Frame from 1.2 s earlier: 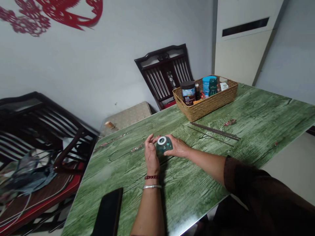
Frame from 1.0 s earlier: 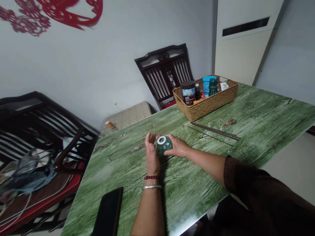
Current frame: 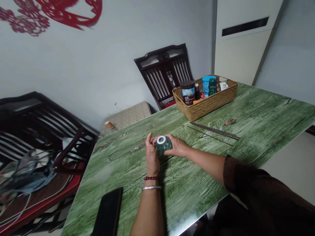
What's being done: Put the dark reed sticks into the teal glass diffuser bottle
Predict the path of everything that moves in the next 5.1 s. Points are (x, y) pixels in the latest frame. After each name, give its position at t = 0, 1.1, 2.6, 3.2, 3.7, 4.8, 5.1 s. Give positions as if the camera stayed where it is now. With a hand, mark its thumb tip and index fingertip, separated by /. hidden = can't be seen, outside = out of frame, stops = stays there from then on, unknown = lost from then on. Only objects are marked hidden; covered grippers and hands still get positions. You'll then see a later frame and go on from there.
black and silver ring cap: (161, 140) (135, 151) (136, 159) stops
dark reed stick: hidden hidden hidden (152, 122) (138, 133) stops
dark reed stick: (211, 136) (211, 136) hidden hidden hidden (201, 142) (196, 136)
left hand: (150, 144)/(151, 134) (143, 148)/(135, 144) (171, 150)/(162, 137) stops
right hand: (164, 155)/(163, 137) (163, 155)/(164, 138) (189, 128)/(187, 127) (157, 127)/(157, 124) (187, 127)/(186, 128) (205, 147)/(206, 143) (202, 138)/(202, 140)

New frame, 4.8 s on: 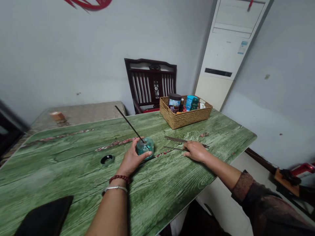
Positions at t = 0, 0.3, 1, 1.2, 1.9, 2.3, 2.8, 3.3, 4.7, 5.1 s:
dark reed stick: (180, 149) (178, 142) (146, 115) (140, 122) hidden hidden hidden hidden hidden hidden
dark reed stick: hidden hidden hidden hidden hidden (185, 143) (180, 140) (150, 118) (134, 122) (134, 122)
right hand: (184, 154)/(184, 151) (183, 144)/(183, 146) (144, 121)/(146, 119) (142, 131)/(141, 129) (189, 147)/(186, 143) (188, 149)/(186, 145) (184, 141)/(184, 143) (149, 114)/(151, 111) (189, 144)/(185, 143) (187, 146)/(186, 147)

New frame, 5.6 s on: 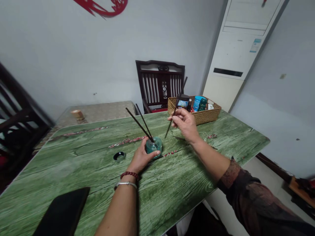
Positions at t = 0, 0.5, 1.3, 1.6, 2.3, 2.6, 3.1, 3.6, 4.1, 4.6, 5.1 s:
dark reed stick: (176, 108) (151, 122) hidden hidden hidden hidden hidden hidden hidden hidden hidden
dark reed stick: hidden hidden (192, 141) (192, 143) (184, 119) (166, 109) (150, 122) (142, 121) stops
dark reed stick: hidden hidden hidden hidden (194, 138) (194, 138) (194, 138) (193, 140) (194, 142) (193, 142) (194, 112)
right hand: (172, 117)/(172, 115) (152, 128)/(152, 126) (196, 144)/(193, 142) (195, 145)/(193, 144) (189, 126)/(187, 124) (165, 111)/(166, 110) (150, 127)/(149, 125) (198, 139)/(196, 139) (197, 145)/(196, 144) (197, 145)/(196, 145) (188, 123)/(187, 121)

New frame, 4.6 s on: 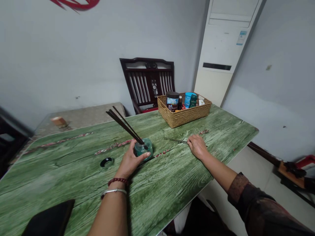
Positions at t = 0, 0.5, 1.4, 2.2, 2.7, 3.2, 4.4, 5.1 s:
teal glass diffuser bottle: (143, 149) (143, 149) (143, 151) (139, 135) (139, 130) (139, 130) hidden (153, 159)
dark reed stick: (183, 141) (174, 111) (130, 126) hidden hidden hidden hidden hidden
left hand: (150, 152)/(143, 142) (150, 152)/(142, 142) (149, 153)/(142, 140) (142, 136)/(135, 129) (137, 132)/(126, 127) (130, 144)/(118, 130) unknown
right hand: (189, 142)/(188, 143) (176, 122)/(175, 120) (144, 138)/(142, 136) (156, 142)/(154, 140) (154, 143)/(155, 142) (155, 126)/(151, 114) (154, 134)/(155, 131) (152, 131)/(148, 137)

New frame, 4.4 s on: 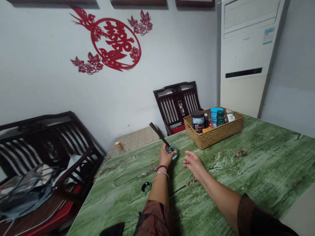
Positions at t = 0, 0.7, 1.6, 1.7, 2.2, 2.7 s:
teal glass diffuser bottle: hidden (186, 186) (187, 184) (187, 184) (174, 180) (177, 180)
black and silver ring cap: (146, 187) (146, 187) (163, 175) (169, 172) (167, 172) (175, 174)
right hand: (185, 157)/(186, 153) (182, 159)/(179, 165) (220, 165)/(221, 159) (212, 173)/(210, 162) (172, 194)/(174, 171) (174, 193)/(174, 172)

